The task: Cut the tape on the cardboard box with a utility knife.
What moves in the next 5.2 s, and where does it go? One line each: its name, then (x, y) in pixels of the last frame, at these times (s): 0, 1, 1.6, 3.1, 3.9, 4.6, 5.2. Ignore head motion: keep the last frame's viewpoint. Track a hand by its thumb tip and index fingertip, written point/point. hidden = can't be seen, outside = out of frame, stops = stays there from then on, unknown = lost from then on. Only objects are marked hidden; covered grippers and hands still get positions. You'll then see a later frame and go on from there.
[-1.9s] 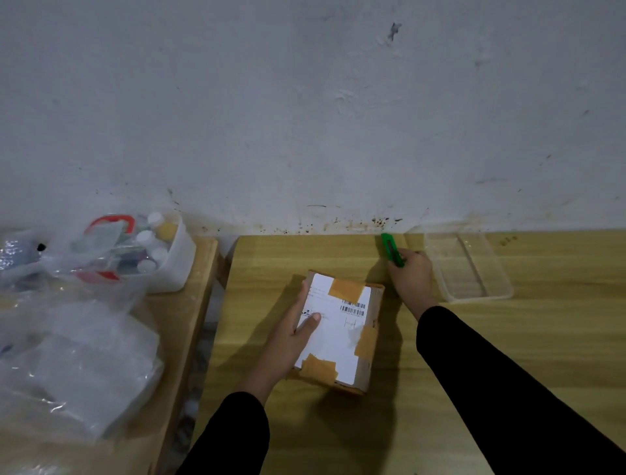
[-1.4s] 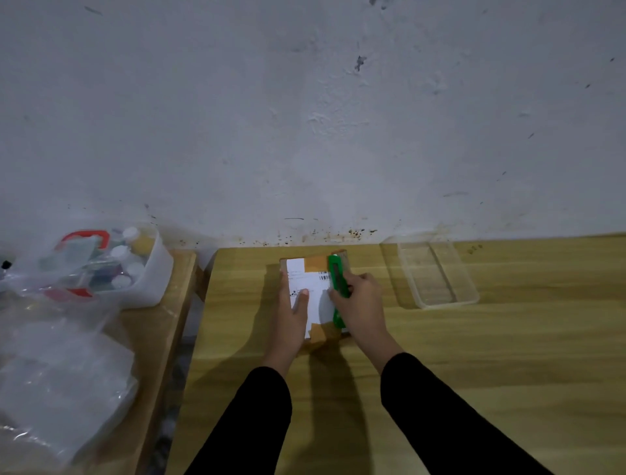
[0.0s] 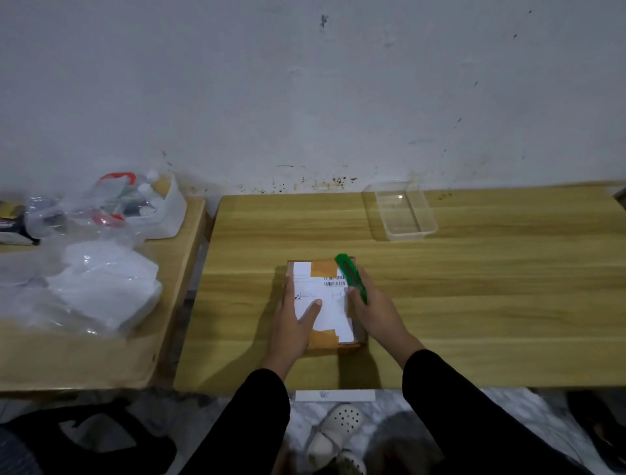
cardboard box with white label: (326, 305) (313, 265) (307, 259) (307, 259) (307, 258) (307, 261) (308, 248)
green utility knife: (352, 276) (367, 248) (351, 238) (359, 241) (357, 237) (381, 245) (365, 238)
left hand: (321, 296)/(292, 269) (288, 261)/(268, 242) (287, 256)/(257, 242) (288, 257)/(256, 241) (286, 255)/(256, 240) (282, 260)/(254, 244) (298, 251)/(277, 236)
right hand: (351, 286)/(359, 261) (371, 258)/(368, 238) (357, 242)/(348, 232) (364, 243)/(358, 235) (363, 237)/(357, 233) (388, 247)/(384, 236) (371, 242)/(370, 229)

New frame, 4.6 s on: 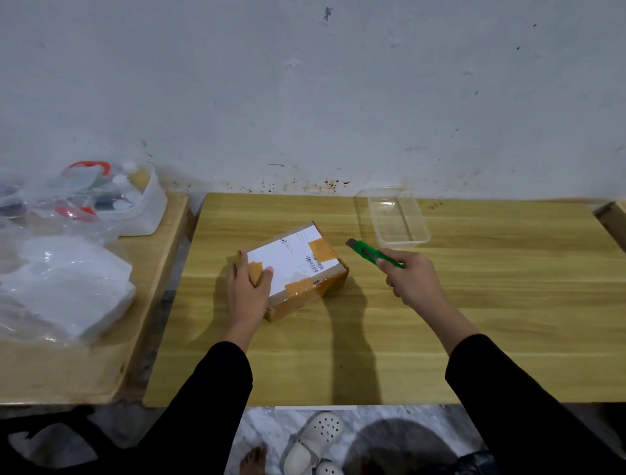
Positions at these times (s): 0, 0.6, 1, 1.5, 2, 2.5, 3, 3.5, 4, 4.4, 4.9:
cardboard box with white label: (295, 267) (297, 254) (311, 260) stops
green utility knife: (374, 255) (358, 246) (365, 251) (363, 263) (361, 257) (363, 264) (368, 277) (365, 261) (362, 261) (368, 274) (373, 289)
left hand: (269, 265)/(239, 247) (286, 256)/(264, 240) (310, 268)/(280, 245) (307, 273)/(277, 249) (308, 268)/(275, 246) (309, 269)/(276, 248) stops
right hand: (381, 257)/(377, 245) (364, 251)/(363, 237) (371, 255)/(368, 242) (370, 265)/(368, 254) (370, 258)/(367, 249) (373, 267)/(368, 258) (378, 284)/(374, 271) (376, 267)/(374, 256) (370, 264)/(367, 254) (380, 280)/(374, 269) (385, 297)/(378, 283)

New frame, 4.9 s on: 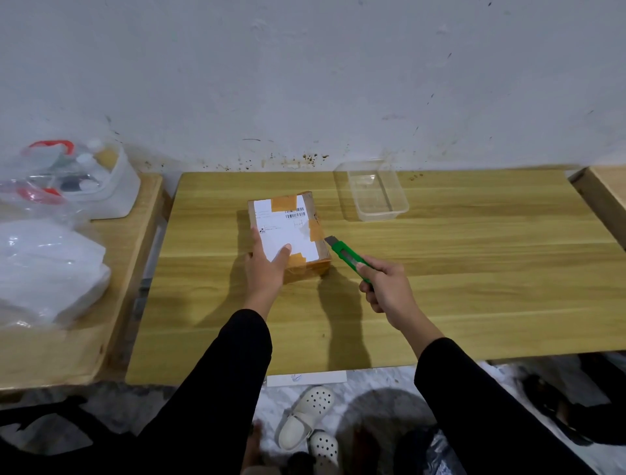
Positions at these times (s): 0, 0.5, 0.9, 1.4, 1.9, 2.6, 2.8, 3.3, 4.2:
cardboard box with white label: (289, 234) (288, 234) (287, 233) (287, 233) (289, 235) (291, 243) (293, 237) (272, 222) (274, 223)
green utility knife: (349, 257) (359, 243) (346, 239) (344, 242) (350, 257) (339, 229) (341, 217) (349, 210) (326, 207)
left hand: (286, 242)/(250, 226) (285, 242)/(250, 227) (285, 242)/(249, 227) (284, 241)/(248, 226) (286, 242)/(249, 225) (283, 223)/(272, 195) (282, 218)/(276, 193) (266, 230)/(236, 222) (267, 227)/(234, 212)
right hand: (360, 264)/(354, 251) (369, 249)/(364, 237) (356, 245)/(352, 234) (356, 248)/(352, 237) (363, 264)/(357, 252) (347, 236)/(346, 224) (348, 224)/(347, 213) (357, 215)/(356, 204) (332, 210)/(329, 201)

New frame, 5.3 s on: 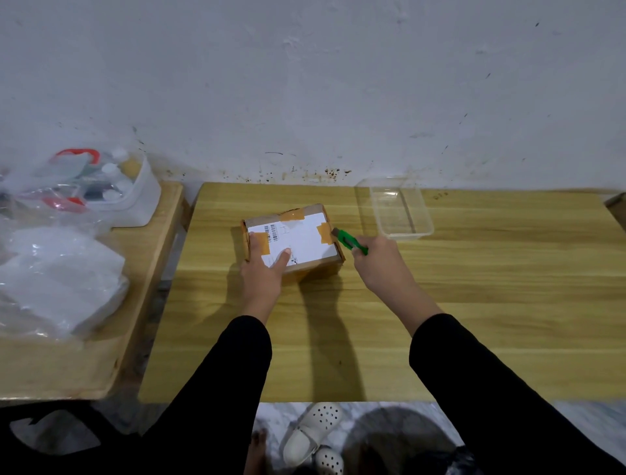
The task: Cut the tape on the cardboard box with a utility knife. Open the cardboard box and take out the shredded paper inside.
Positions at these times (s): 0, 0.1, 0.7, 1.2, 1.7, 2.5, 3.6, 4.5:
cardboard box with white label: (292, 243) (293, 243) (294, 243) (294, 237) (270, 228) (281, 218) (285, 250) (296, 244)
green utility knife: (350, 241) (351, 243) (364, 266) (369, 232) (329, 215) (331, 185) (331, 197) (331, 197)
left hand: (285, 245)/(251, 230) (286, 245)/(252, 230) (287, 246)/(249, 228) (275, 253)/(236, 254) (238, 221)/(212, 218) (254, 201)/(232, 187) (235, 224)/(245, 243) (249, 245)/(248, 233)
right hand: (360, 246)/(353, 249) (360, 249)/(354, 249) (370, 271)/(360, 260) (369, 238)/(373, 229) (340, 236)/(345, 219) (342, 203)/(350, 199) (328, 254)/(335, 256) (315, 155)/(318, 145)

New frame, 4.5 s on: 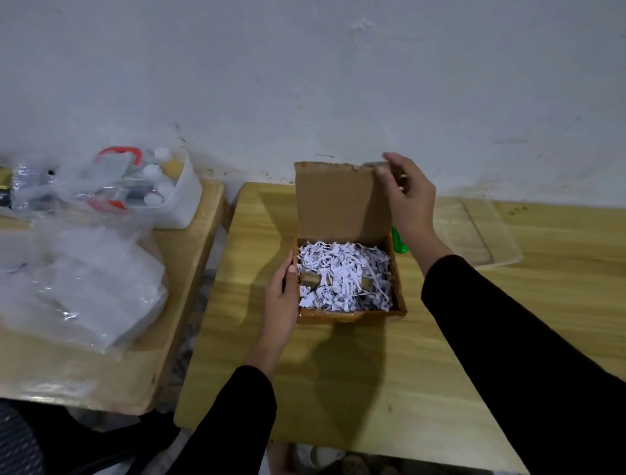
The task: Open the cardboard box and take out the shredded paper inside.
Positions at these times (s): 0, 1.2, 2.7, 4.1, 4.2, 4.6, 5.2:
bunch of white shredded paper: (344, 277) (342, 284) (393, 248) (553, 349) (556, 349) (569, 353) (585, 360)
left hand: (294, 266)/(292, 250) (328, 305)/(336, 262) (372, 258)/(384, 218) (540, 343)/(558, 304) (548, 341)/(564, 304) (576, 339)/(589, 313) (598, 319)/(598, 297)
right hand: (379, 168)/(382, 154) (344, 315)/(348, 256) (396, 269)/(399, 216) (570, 360)/(570, 317) (575, 359)/(572, 320) (600, 353)/(585, 332) (624, 335)/(614, 315)

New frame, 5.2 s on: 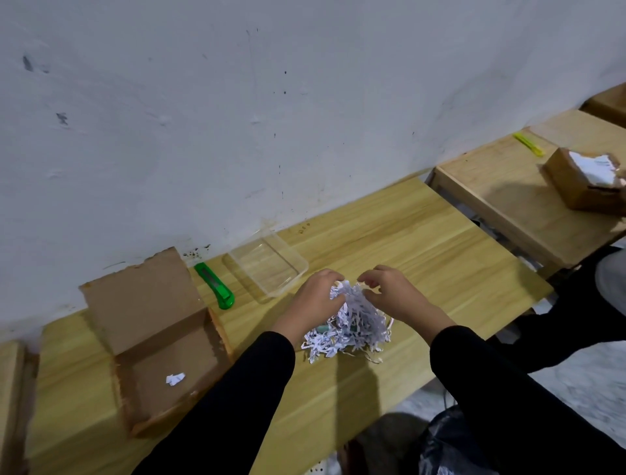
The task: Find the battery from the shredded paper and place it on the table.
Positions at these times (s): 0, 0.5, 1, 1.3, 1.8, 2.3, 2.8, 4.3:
cardboard box with white label: (168, 356) (168, 356) (168, 356) (169, 349) (172, 350) (179, 349) (182, 346) (175, 353)
bunch of white shredded paper: (349, 321) (327, 323) stops
small white paper scrap: (175, 379) (175, 379) (175, 379) (175, 379) (175, 379) (175, 379) (175, 379) (150, 390)
thin white paper strip: hidden (253, 313) (133, 375) (132, 383) (128, 383) (162, 370) (155, 377) (146, 403)
left hand: (344, 290)/(344, 274) (245, 280)/(249, 262) (128, 380)/(121, 357) (140, 382)/(123, 356) (141, 384)/(109, 361) (140, 383)/(112, 363) (143, 384)/(116, 364) (126, 398)/(112, 377)
right hand: (364, 290)/(358, 279) (284, 277)/(278, 269) (170, 371)/(157, 356) (162, 380)/(146, 368) (136, 377)/(123, 373) (190, 348)/(190, 352) (178, 375)/(162, 362) (142, 409)/(142, 393)

